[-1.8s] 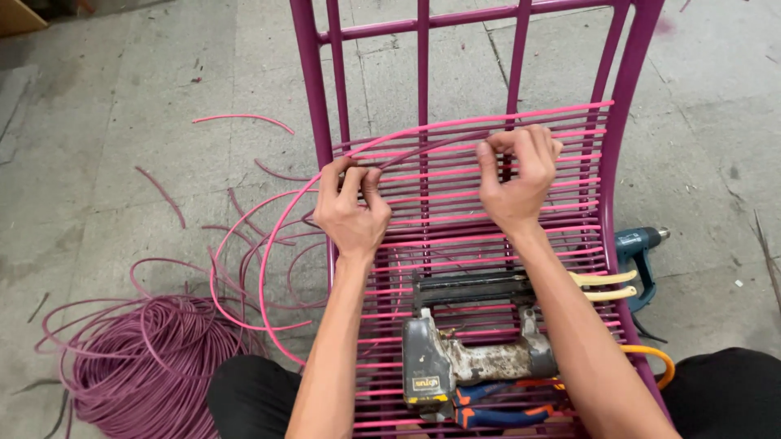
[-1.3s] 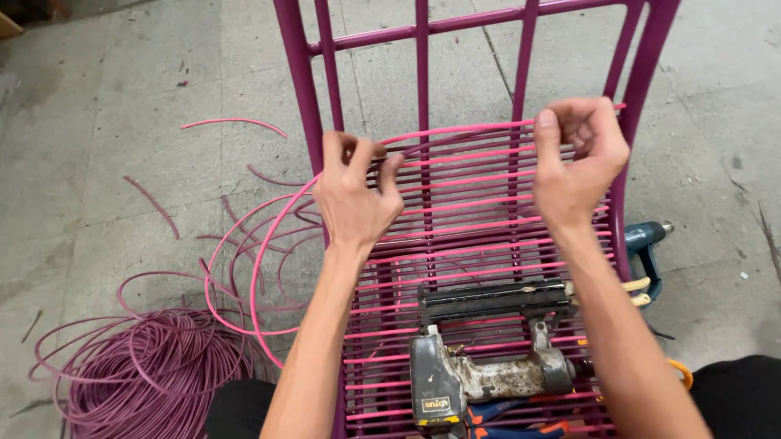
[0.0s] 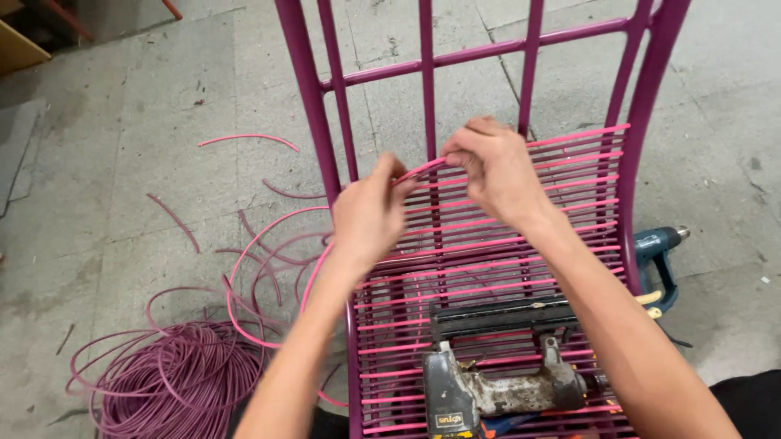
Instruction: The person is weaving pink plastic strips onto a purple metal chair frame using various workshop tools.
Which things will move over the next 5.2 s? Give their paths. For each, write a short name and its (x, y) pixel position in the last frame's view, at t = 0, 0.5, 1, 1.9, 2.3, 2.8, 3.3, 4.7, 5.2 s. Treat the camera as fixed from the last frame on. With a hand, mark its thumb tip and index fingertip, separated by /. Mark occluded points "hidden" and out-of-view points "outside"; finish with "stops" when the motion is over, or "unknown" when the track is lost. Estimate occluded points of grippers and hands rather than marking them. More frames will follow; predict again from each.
teal Bosch heat gun: (655, 251) (655, 251) (655, 251) (651, 257) (643, 253) outside (697, 289) (655, 280) (625, 280)
long pink plastic strip: (409, 176) (407, 169) (410, 173) (422, 166) (414, 171) (428, 165) (423, 173) stops
left hand: (407, 177)/(391, 175) (362, 191)/(393, 166) (409, 184)/(415, 168) (396, 183)/(418, 163) (393, 187)/(419, 162) (410, 178)/(424, 159) (401, 179)/(419, 165) (407, 175)/(403, 170) (402, 174)/(403, 171)
right hand: (456, 154)/(450, 151) (459, 165)/(444, 159) (458, 163)/(450, 157) (639, 272)/(668, 265) (618, 278)/(637, 270) outside (716, 339)/(636, 279) (697, 309)/(590, 265) (601, 344)/(568, 284)

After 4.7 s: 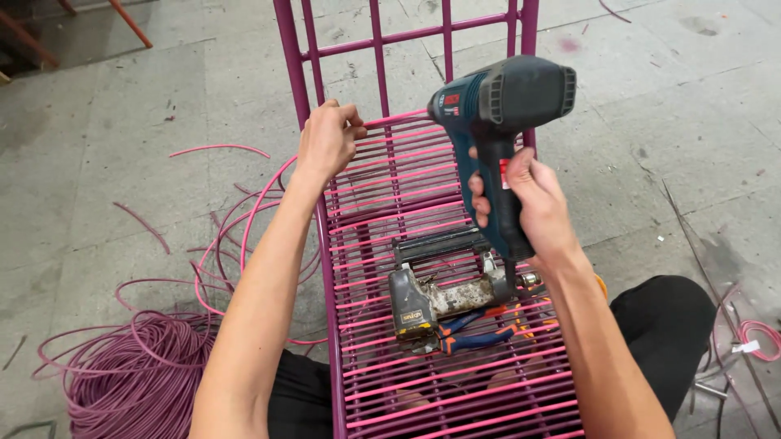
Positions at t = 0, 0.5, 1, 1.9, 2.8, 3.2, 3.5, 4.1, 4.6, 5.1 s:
teal Bosch heat gun: (494, 128) (477, 125) (487, 117) (498, 126) (460, 124) (464, 124) (473, 121) (481, 114) (449, 136) (484, 155)
right hand: (522, 149)/(475, 156) (470, 172)/(457, 156) (478, 166)/(467, 151) (484, 181)/(477, 156) (454, 170)/(441, 156) (462, 172)/(447, 156) (464, 171)/(452, 156) (476, 160)/(464, 146) (433, 187)/(431, 166) (461, 208)/(461, 182)

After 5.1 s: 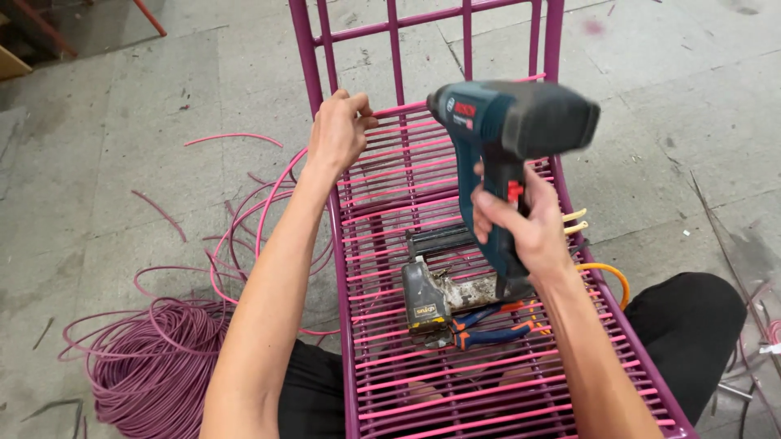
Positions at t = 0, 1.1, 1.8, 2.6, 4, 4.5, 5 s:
teal Bosch heat gun: (503, 144) (457, 212) (451, 204) (456, 197) (403, 195) (400, 197) (485, 188)
long pink plastic strip: (377, 115) (378, 130) (376, 132) (368, 134) (321, 141) stops
left hand: (368, 120)/(364, 116) (368, 132)/(370, 130) (365, 135)/(366, 128) (355, 141)/(354, 138) (309, 147)/(302, 146) (302, 151)/(302, 146) (302, 153)/(301, 148)
right hand: (478, 199)/(477, 172) (446, 277)/(446, 266) (439, 266)/(439, 259) (442, 257)/(446, 245) (404, 255)/(399, 246) (399, 258)/(396, 252) (456, 239)/(461, 217)

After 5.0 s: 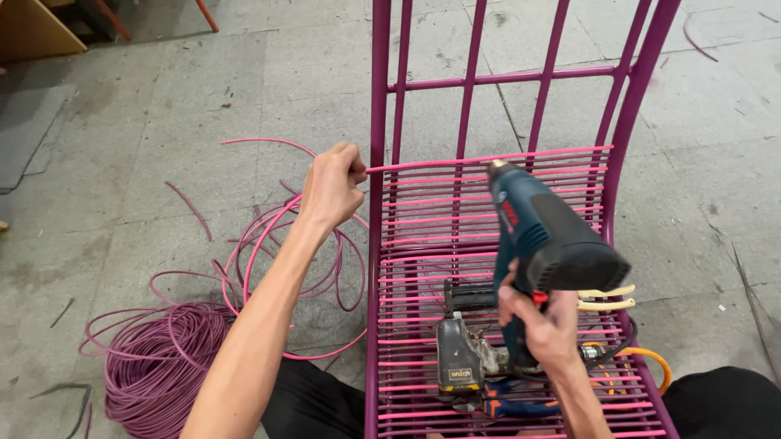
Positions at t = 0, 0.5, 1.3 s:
teal Bosch heat gun: (543, 244) (526, 246) (695, 230)
long pink plastic strip: (372, 169) (376, 171) (413, 163)
left hand: (353, 177)/(353, 172) (353, 180)/(355, 176) (404, 169)/(409, 158)
right hand: (504, 293)/(512, 270) (499, 297)/(504, 271) (669, 252)/(683, 250)

